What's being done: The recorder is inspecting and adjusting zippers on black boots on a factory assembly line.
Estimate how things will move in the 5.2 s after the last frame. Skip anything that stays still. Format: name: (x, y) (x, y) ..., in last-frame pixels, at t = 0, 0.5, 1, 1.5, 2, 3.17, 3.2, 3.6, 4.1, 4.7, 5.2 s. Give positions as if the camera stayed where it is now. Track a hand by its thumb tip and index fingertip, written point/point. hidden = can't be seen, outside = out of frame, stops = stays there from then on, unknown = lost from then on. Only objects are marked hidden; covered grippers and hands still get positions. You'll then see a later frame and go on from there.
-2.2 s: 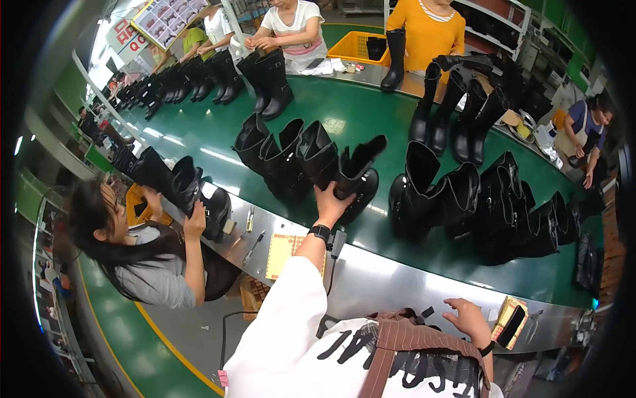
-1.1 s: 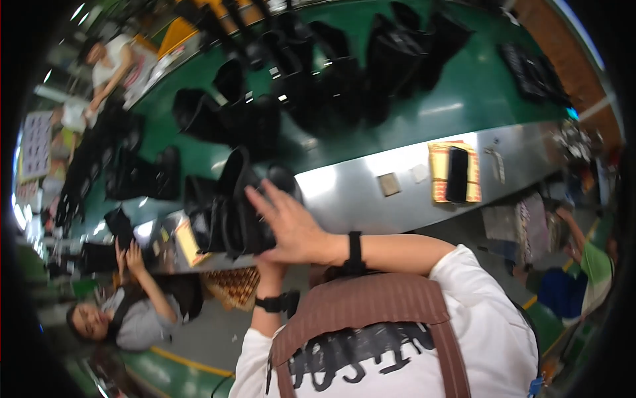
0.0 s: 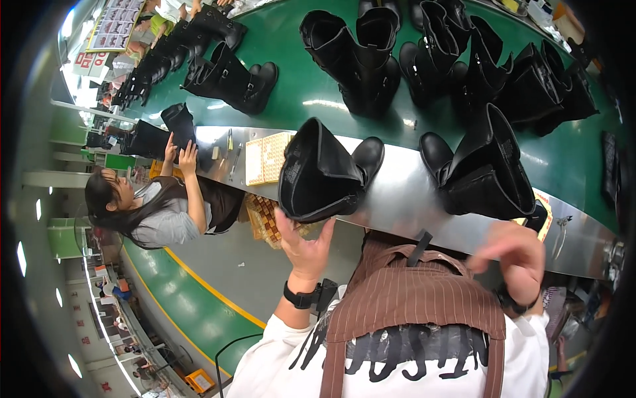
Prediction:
small square tan pad: hidden hidden hidden hidden hidden hidden hidden (393, 190) (344, 172) (414, 216) (486, 223)
left hand: (332, 219)/(282, 206) (306, 216)/(294, 199) (300, 170)/(295, 160) (308, 167)/(308, 163) (308, 167)/(306, 159) (318, 170)/(315, 161) (316, 169)/(315, 160) (321, 170)/(323, 156) (316, 165)/(321, 155) (310, 154)/(310, 144) (319, 224)/(308, 204)
right hand: (499, 273)/(483, 241) (362, 189)/(357, 180) (319, 170)/(333, 172) (327, 198)/(339, 180) (330, 163)/(338, 173) (474, 213)/(480, 205) (475, 217)/(481, 211) (384, 201)/(391, 187) (347, 185)/(353, 172) (403, 224)/(407, 215) (481, 237)/(490, 226)

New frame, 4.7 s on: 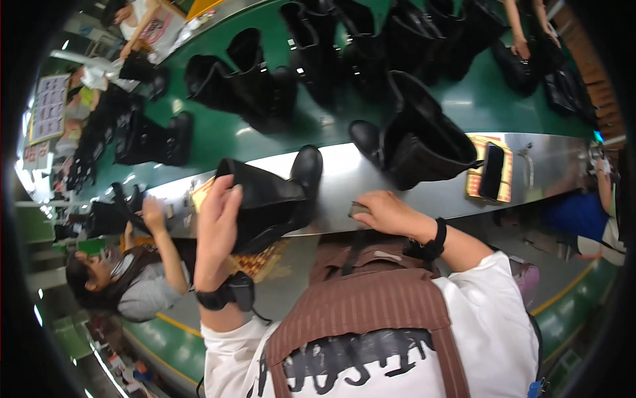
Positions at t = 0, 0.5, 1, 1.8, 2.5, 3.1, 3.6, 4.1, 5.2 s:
black quilted tall boot: (270, 199) (253, 202) (260, 214) (272, 218) (269, 202) (272, 200) (267, 208) (256, 201) (260, 199)
small square tan pad: (359, 209) (442, 185) stops
left hand: (239, 187)/(238, 177) (264, 251)/(247, 235) (287, 287)/(287, 272) (296, 294)/(297, 282) (254, 223)/(213, 223) (314, 220)/(305, 215) (311, 218)/(305, 213) (313, 213)/(298, 201) (310, 220)/(299, 207)
right hand: (359, 217)/(360, 208) (445, 199)/(450, 185) (295, 192)/(288, 167) (296, 209)/(300, 219) (315, 201)/(325, 195) (313, 209)/(322, 217) (284, 224)/(300, 237) (285, 202)/(284, 193) (282, 207)/(291, 204)

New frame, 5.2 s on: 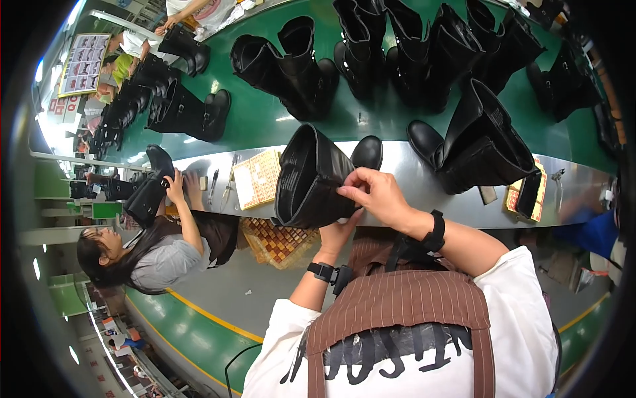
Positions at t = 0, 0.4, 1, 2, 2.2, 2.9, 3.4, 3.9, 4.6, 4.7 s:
black quilted tall boot: (475, 142) (475, 142) (475, 142) (474, 150) (473, 151) (466, 150) stops
left hand: (360, 210)/(350, 196) (360, 207)/(354, 204) (349, 221)/(335, 222) (434, 185)/(427, 181) (437, 184)/(434, 193) (444, 177)/(445, 191) (442, 179)/(437, 193) stops
right hand: (341, 191)/(350, 190) (342, 209)/(353, 219) (503, 201)/(515, 181) (453, 199)/(455, 180) (447, 198)/(447, 182) (452, 187)/(453, 175) (448, 193)/(449, 178) (450, 186)/(452, 174) stops

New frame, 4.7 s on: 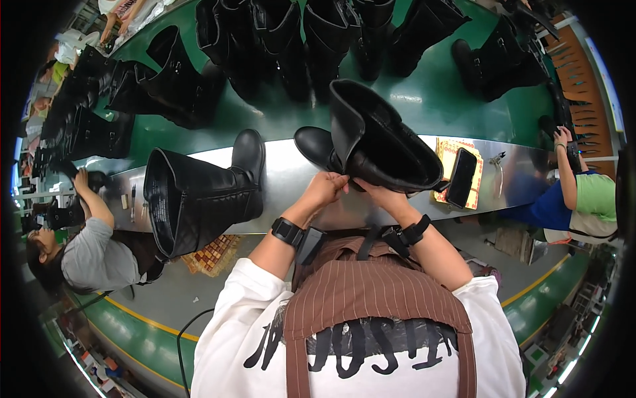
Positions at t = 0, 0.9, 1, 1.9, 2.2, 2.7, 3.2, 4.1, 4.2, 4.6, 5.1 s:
black quilted tall boot: (373, 144) (390, 146) (386, 152) (362, 195) (360, 195) (359, 196) (358, 197) (359, 198) (359, 195) (352, 200) (351, 200)
left hand: (349, 176)/(345, 192) (289, 179)/(291, 168) (282, 179)/(264, 168) (360, 180)/(368, 186) (364, 197)/(368, 198) (356, 190)/(362, 195) (345, 194)/(308, 158) (342, 185)/(355, 186) (341, 187)/(353, 189) (349, 192)/(354, 185) (363, 250)/(350, 202)
right hand: (354, 179)/(358, 168) (382, 186)/(384, 159) (385, 192)/(387, 171) (373, 239)/(383, 228) (379, 236)/(379, 228) (382, 250)/(377, 242) (375, 255)/(376, 244) (377, 236)/(379, 223) (376, 237)/(375, 227) (364, 227)/(369, 229) (370, 238)/(376, 230)

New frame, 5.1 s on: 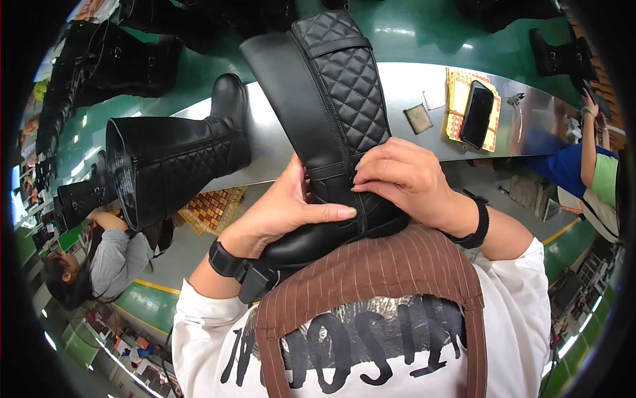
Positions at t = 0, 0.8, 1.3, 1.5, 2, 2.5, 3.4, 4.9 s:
black quilted tall boot: (333, 139) (326, 145) (327, 153) (326, 142) (327, 161) (336, 152) (333, 154) (289, 154)
metal thread snips: (518, 113) (518, 113) (518, 113) (518, 113) (518, 113) (518, 113) (518, 113) (501, 201)
left hand: (350, 204)/(336, 143) (348, 221)/(346, 176) (360, 223)/(355, 181) (360, 220)/(354, 179) (360, 221)/(354, 177) (318, 157)/(351, 166) (327, 166)/(281, 116) (291, 195)/(303, 150)
right hand: (361, 187)/(368, 177) (356, 179)/(365, 173) (362, 196)/(371, 191) (369, 221)/(379, 218) (350, 179)/(368, 173) (363, 204)/(369, 198) (357, 213)/(368, 207) (546, 172)/(527, 164)

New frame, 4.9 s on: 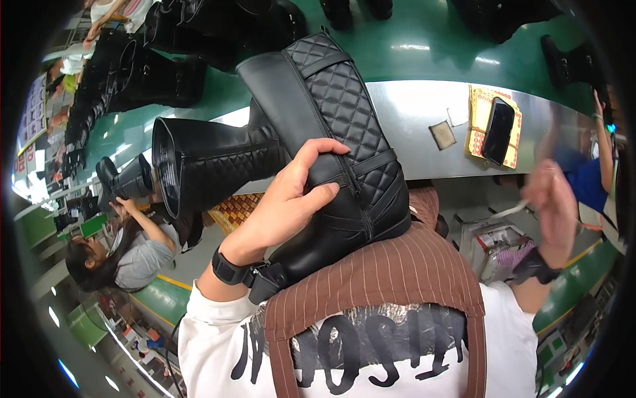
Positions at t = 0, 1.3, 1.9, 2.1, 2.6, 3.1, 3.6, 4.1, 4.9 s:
black quilted tall boot: (333, 154) (318, 159) (319, 158) (317, 159) (317, 161) (314, 161) (314, 160) (313, 154) (322, 166)
metal thread snips: (517, 208) (360, 165) (358, 161) (355, 165) (358, 165) (360, 175) (363, 187) (360, 187) (364, 180)
left hand: (332, 189)/(345, 152) (325, 189)/(330, 154) (332, 185)/(328, 152) (328, 182)/(316, 123) (324, 189)/(311, 125) (325, 192)/(304, 127) (326, 191)/(303, 126) (328, 193)/(302, 125) (335, 198)/(309, 133)
right hand: (556, 176)/(539, 171) (344, 179)/(342, 183) (339, 172)/(342, 182) (339, 176)/(336, 186) (338, 173)/(340, 184) (362, 192)/(364, 167) (368, 201)/(366, 176) (364, 200)/(361, 177) (361, 192)/(366, 169)

